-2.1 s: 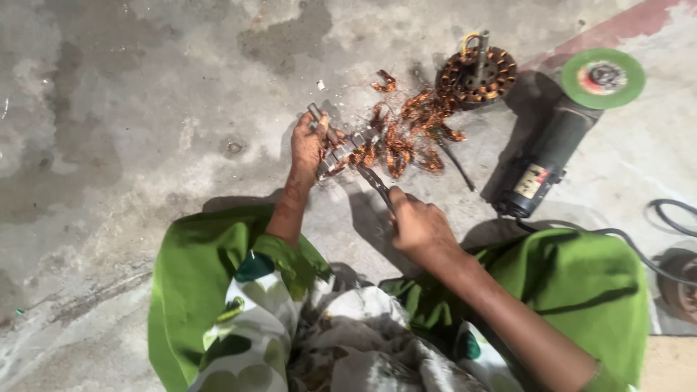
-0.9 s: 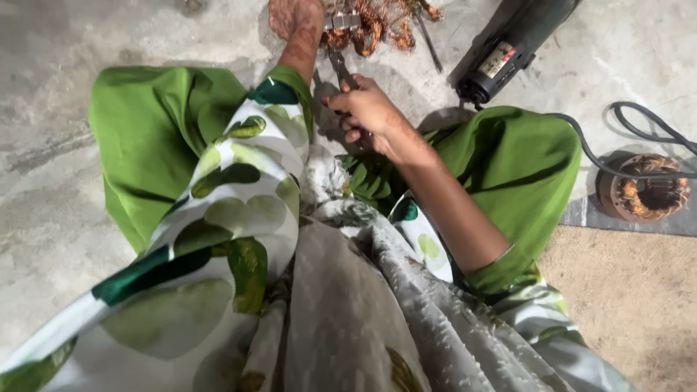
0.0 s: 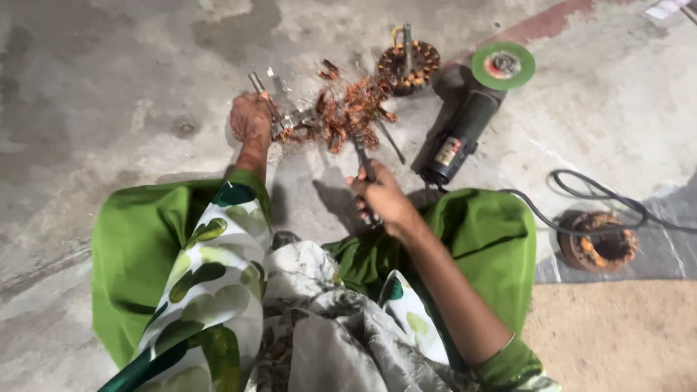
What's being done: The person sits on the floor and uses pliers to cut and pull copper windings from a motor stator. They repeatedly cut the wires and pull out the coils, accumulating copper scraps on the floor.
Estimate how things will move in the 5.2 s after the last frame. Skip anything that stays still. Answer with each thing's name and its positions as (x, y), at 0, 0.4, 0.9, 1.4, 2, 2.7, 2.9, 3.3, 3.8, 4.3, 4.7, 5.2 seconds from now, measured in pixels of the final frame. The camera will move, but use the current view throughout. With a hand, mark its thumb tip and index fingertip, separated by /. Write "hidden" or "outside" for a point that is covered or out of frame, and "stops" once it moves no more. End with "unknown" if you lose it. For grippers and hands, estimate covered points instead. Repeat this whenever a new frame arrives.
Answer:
pliers: (365, 168) (351, 154) (318, 165) (310, 160) (304, 158) (354, 151) (378, 134) (354, 151) (312, 168) (305, 163) (321, 172) (357, 144)
right hand: (347, 181)/(359, 178) (342, 161)/(333, 154) (320, 189)/(311, 182) (311, 182)/(305, 179) (304, 164)/(309, 183) (343, 157)/(335, 156) (368, 146)/(360, 126) (351, 159)/(340, 144) (316, 197)/(307, 190) (305, 179)/(309, 185) (329, 190)/(329, 200) (357, 154)/(344, 145)

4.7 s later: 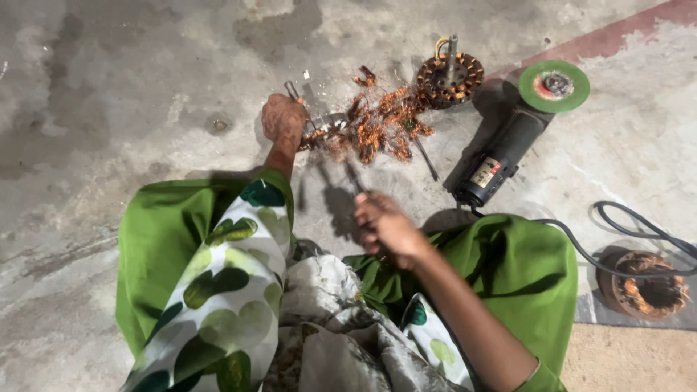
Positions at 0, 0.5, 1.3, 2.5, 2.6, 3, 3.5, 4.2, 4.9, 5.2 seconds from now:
pliers: (355, 180) (393, 154) (336, 177) (421, 143) (415, 147) (355, 171) (328, 185) (360, 156) (351, 176) (330, 183)
right hand: (362, 199)/(361, 208) (393, 164)/(380, 154) (331, 207)/(331, 200) (423, 136)/(413, 145) (413, 145)/(401, 143) (356, 175)/(339, 166) (331, 195)/(324, 196) (363, 164)/(357, 181) (341, 192)/(337, 183) (327, 194)/(326, 196)

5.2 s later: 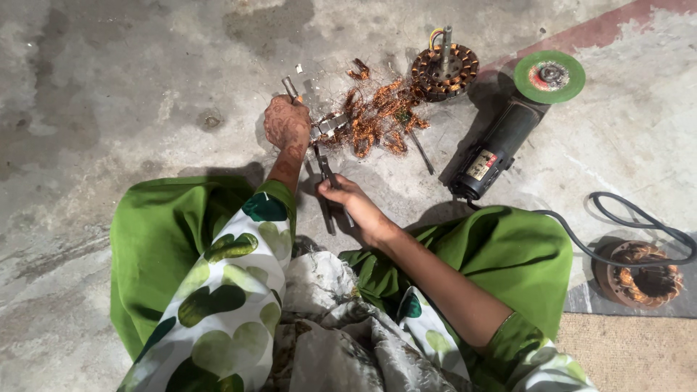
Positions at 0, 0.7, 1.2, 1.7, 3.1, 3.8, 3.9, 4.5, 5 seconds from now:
steel motor stator with shaft: (327, 125) (326, 125) (328, 127) (332, 136) (323, 142) (330, 150) stops
pliers: (326, 177) (366, 163) (397, 155) (360, 146) (348, 170) (356, 168) (356, 170) (355, 165) (367, 153)
left hand: (302, 100)/(299, 102) (302, 102)/(297, 104) (305, 104)/(300, 105) (308, 108)/(302, 111) (312, 128)/(306, 118) (309, 113)/(314, 118) (310, 112)/(314, 117) (304, 115)/(307, 116) (310, 112)/(314, 114)
right hand: (323, 189)/(322, 191) (364, 151)/(354, 168) (406, 139)/(397, 156) (355, 153)/(358, 168) (338, 197)/(338, 187) (355, 178)/(350, 191) (358, 178)/(350, 191) (360, 177)/(356, 197) (376, 158)/(375, 182)

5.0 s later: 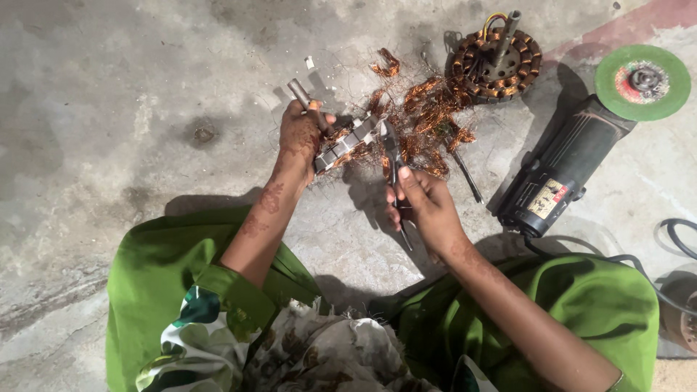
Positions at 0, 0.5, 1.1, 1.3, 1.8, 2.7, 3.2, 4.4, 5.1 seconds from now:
steel motor stator with shaft: (343, 143) (326, 133) (358, 149) (357, 143) (354, 136) (346, 129) (356, 133) (363, 144) (336, 147)
pliers: (394, 163) (632, 80) (430, 118) (418, 115) (423, 163) (379, 168) (382, 168) (409, 158) (372, 195)
left hand: (317, 104)/(321, 105) (301, 101)/(310, 102) (335, 106)/(344, 104) (330, 104)/(338, 105) (321, 96)/(328, 97) (311, 87)/(322, 93) (318, 88)/(330, 95) (353, 108)/(345, 96) (307, 98)/(313, 105)
right hand: (406, 171)/(403, 198) (605, 109)/(573, 130) (422, 104)/(422, 118) (409, 124)/(419, 144) (411, 195)/(428, 189) (387, 194)/(380, 192) (384, 186)/(394, 179) (426, 174)/(443, 167) (378, 190)/(376, 216)

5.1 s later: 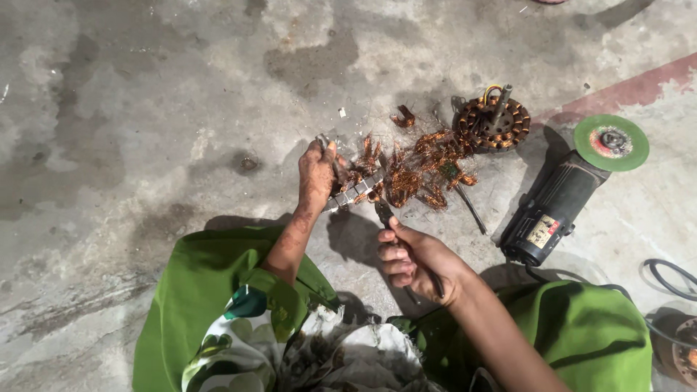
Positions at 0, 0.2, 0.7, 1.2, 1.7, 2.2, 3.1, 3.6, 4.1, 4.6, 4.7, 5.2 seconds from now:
steel motor stator with shaft: (353, 186) (353, 189) (367, 183) (340, 178) (346, 182) (345, 180) (348, 190) (340, 176) (344, 176) (351, 177) (353, 179) (356, 182)
pliers: (389, 223) (386, 227) (445, 244) (431, 196) (399, 220) (386, 221) (382, 236) (429, 237) (440, 203) (385, 228) (380, 228) (375, 222)
left hand: (331, 144)/(335, 150) (336, 146)/(339, 147) (349, 139)/(352, 135) (322, 137)/(330, 137) (322, 143)/(332, 148) (330, 139)/(339, 145) (329, 148)/(336, 160) (319, 146)/(324, 147) (319, 144)/(326, 149) (322, 144)/(330, 148) stops
right hand: (393, 219)/(392, 241) (391, 226)/(387, 251) (439, 254)/(435, 270) (432, 219)/(428, 205) (400, 247)/(405, 242) (388, 255)/(389, 247) (398, 266)/(391, 266) (427, 273)/(419, 265) (438, 229)/(428, 210) (392, 266)/(377, 254) (389, 267)/(372, 252) (378, 243)/(379, 233)

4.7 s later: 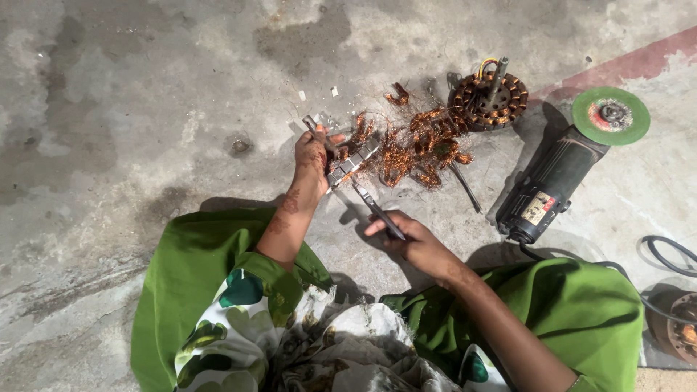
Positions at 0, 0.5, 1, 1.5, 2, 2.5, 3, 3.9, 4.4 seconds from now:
steel motor stator with shaft: (350, 161) (352, 165) (360, 175) (366, 175) (352, 157) (342, 144) (337, 154) (344, 165) (346, 166)
pliers: (376, 209) (370, 204) (375, 222) (395, 209) (376, 225) (413, 226) (540, 143) (376, 203) (373, 208)
copper coil bundle: hidden hidden hidden (365, 206) (355, 184) (391, 189) (561, 66) hidden hidden
left hand: (319, 127)/(328, 131) (321, 126)/(330, 129) (372, 155)/(365, 132) (369, 148)/(364, 124) (325, 116)/(327, 109) (315, 117)/(319, 116) (308, 131)/(313, 131) (322, 128)/(327, 131) (327, 126)/(330, 133)
right hand: (385, 248)/(368, 233) (374, 224)/(375, 215) (396, 243)/(392, 236) (415, 212)/(417, 212) (389, 263)/(385, 241) (408, 267)/(421, 262) (494, 179)/(521, 179) (378, 232)/(372, 229) (376, 234)/(375, 217)

